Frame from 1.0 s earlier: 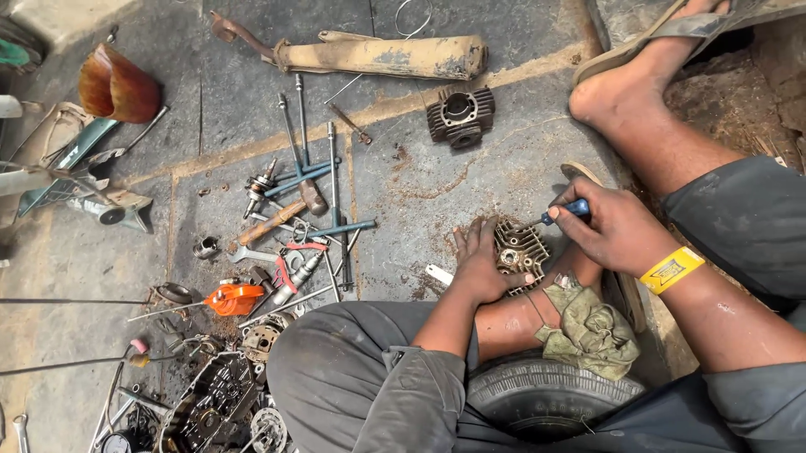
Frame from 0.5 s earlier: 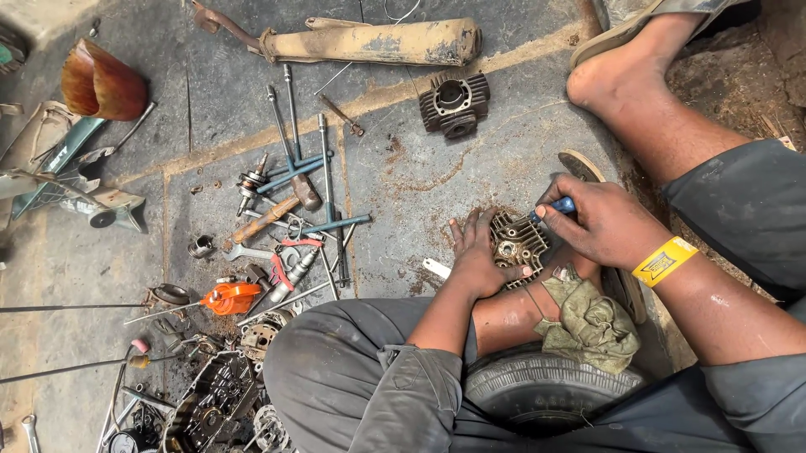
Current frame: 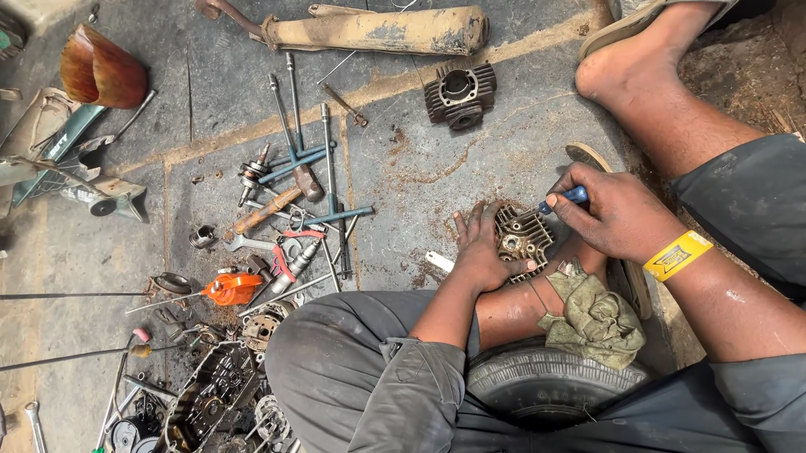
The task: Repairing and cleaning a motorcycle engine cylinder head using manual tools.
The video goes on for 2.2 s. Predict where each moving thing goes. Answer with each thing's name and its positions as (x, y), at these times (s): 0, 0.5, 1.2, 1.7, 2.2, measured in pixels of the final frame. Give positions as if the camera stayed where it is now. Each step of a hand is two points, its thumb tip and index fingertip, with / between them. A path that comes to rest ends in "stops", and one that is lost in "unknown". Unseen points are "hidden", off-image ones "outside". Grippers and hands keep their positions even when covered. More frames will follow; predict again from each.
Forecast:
blue-handled screwdriver: (553, 204) (555, 202) (526, 188) (549, 192) (548, 201)
right hand: (551, 205)/(563, 196) (554, 203)/(565, 194) (504, 193)/(522, 191) (537, 187)/(544, 190) (526, 215)/(528, 198)

